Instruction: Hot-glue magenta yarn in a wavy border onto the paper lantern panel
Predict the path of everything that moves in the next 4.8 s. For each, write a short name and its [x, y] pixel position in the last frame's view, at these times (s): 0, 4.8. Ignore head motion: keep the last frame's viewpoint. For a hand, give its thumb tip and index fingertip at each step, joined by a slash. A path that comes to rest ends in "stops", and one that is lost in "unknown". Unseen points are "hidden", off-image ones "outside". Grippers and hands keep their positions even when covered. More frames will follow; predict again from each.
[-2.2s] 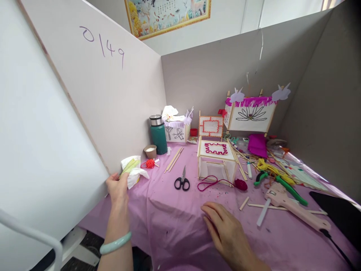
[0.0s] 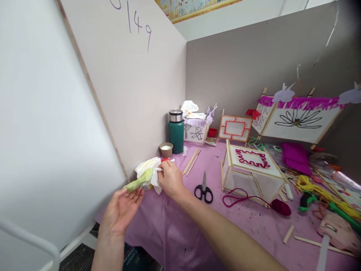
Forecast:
pale green cucumber piece: [139, 181] [189, 202]
white tissue: [152, 173] [159, 179]
left hand: [130, 190]/[133, 183] [184, 205]/[174, 194]

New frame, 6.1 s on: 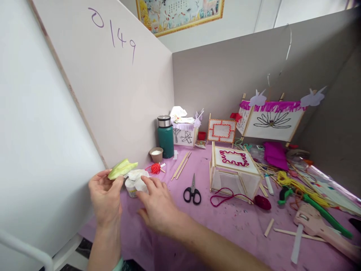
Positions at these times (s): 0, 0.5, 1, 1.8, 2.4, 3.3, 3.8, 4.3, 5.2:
pale green cucumber piece: [122, 169] [130, 173] [136, 174] stops
white tissue: [138, 180] [147, 180] [148, 180] [141, 183] stops
magenta yarn ball: [262, 202] [262, 202] [262, 202] [262, 202] [262, 202] [262, 202] [261, 200] [254, 211] [196, 176]
left hand: [124, 175]/[107, 173] [133, 180]/[118, 174] [137, 180]/[126, 173] [133, 185]/[116, 177] [183, 214]/[180, 206] outside [238, 199]/[235, 201] [256, 211]/[255, 217] [198, 177]/[200, 171]
right hand: [137, 212]/[138, 197] [127, 215]/[131, 195] [126, 215]/[131, 194] [147, 228]/[148, 207] [211, 244]/[203, 239] [252, 223]/[226, 201] [262, 203]/[264, 197] [261, 220]/[249, 204] [238, 240]/[225, 229]

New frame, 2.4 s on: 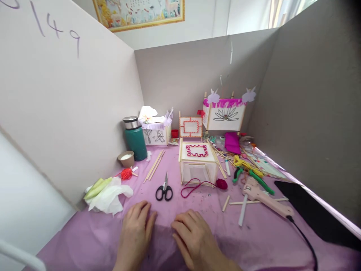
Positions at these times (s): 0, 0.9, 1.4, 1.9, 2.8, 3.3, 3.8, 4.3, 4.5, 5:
magenta yarn ball: [221, 184] [221, 184] [220, 183] [211, 194] [165, 174] [154, 159] [154, 158] stops
left hand: [154, 214]/[152, 207] outside/[247, 238] [202, 187]/[200, 189] [212, 194]/[212, 199] [166, 175]/[168, 169] [164, 165]/[161, 170] [175, 148]/[171, 150] [174, 145]/[172, 155] [175, 148]/[171, 156] [179, 146]/[182, 143]
right hand: [178, 234]/[171, 232] [205, 205]/[188, 192] [220, 186]/[221, 181] [216, 201]/[208, 189] [200, 223]/[190, 217] [197, 224]/[188, 221] [209, 211]/[200, 204] [228, 167]/[222, 163] [227, 167]/[222, 163] [222, 145]/[215, 145]

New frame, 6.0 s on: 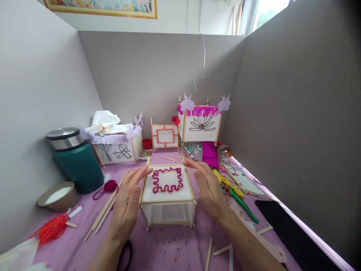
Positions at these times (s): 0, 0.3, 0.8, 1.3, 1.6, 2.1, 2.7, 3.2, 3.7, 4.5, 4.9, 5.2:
paper lantern with wavy magenta yarn border: [168, 193] [168, 193] [169, 182] [168, 179] [169, 178] [167, 176] [166, 176] [166, 174] [166, 173] [162, 172] [163, 170] [165, 168]
left hand: [138, 185]/[149, 168] [139, 176]/[141, 173] [145, 181]/[145, 172] [152, 190]/[151, 185] [151, 193]/[153, 191] [151, 194]/[152, 191] [148, 188]/[148, 188] [151, 191]/[151, 189] [151, 189]/[150, 188] [147, 185]/[145, 183] [153, 185]/[149, 183] [154, 185]/[151, 184]
right hand: [196, 170]/[186, 161] [195, 170]/[189, 173] [191, 177]/[188, 171] [193, 190]/[186, 186] [190, 190]/[187, 193] [188, 192]/[187, 194] [182, 193]/[175, 184] [175, 212]/[165, 199] [174, 212]/[165, 199] [182, 196]/[175, 189] [178, 204]/[171, 199] [179, 199]/[177, 186]

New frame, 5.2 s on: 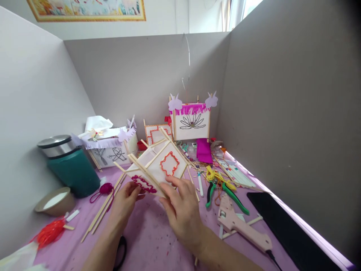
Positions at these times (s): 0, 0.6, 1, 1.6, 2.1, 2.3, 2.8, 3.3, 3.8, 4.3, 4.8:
paper lantern with wavy magenta yarn border: [155, 168] [155, 170] [158, 172] [160, 173] [160, 173] [160, 173] [161, 167] [164, 164] [161, 170] [159, 174] [152, 174]
left hand: [145, 184]/[143, 184] [137, 181]/[137, 177] [139, 182]/[139, 178] [141, 183]/[141, 180] [141, 183]/[140, 177] [139, 182]/[138, 175] [140, 183]/[141, 174] [147, 191]/[147, 188] [152, 200]/[151, 198] [136, 180]/[135, 172] [133, 178]/[132, 174]
right hand: [165, 196]/[161, 184] [175, 185]/[175, 171] [179, 180]/[178, 170] [174, 173]/[173, 161] [183, 172]/[182, 161] [182, 173]/[180, 168] [180, 175]/[179, 170] [184, 177]/[182, 173] [184, 179]/[180, 173] [157, 201]/[164, 203] [162, 197]/[164, 195]

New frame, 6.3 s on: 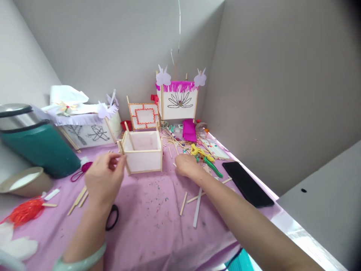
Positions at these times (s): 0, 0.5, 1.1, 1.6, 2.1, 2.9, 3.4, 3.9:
short wooden stick: [183, 203] [189, 202] [154, 172] [154, 176] [157, 175] [158, 172] [163, 174] [161, 173]
short wooden stick: hidden [179, 163] [157, 169] [157, 177] [159, 175] [158, 174] [163, 176] [162, 176]
left hand: [129, 159]/[124, 160] [177, 208]/[183, 211] [159, 178]/[160, 182] [157, 180]/[162, 180] [159, 178]/[163, 179] [159, 177]/[160, 175] [162, 179]/[164, 179] [161, 178]/[164, 180]

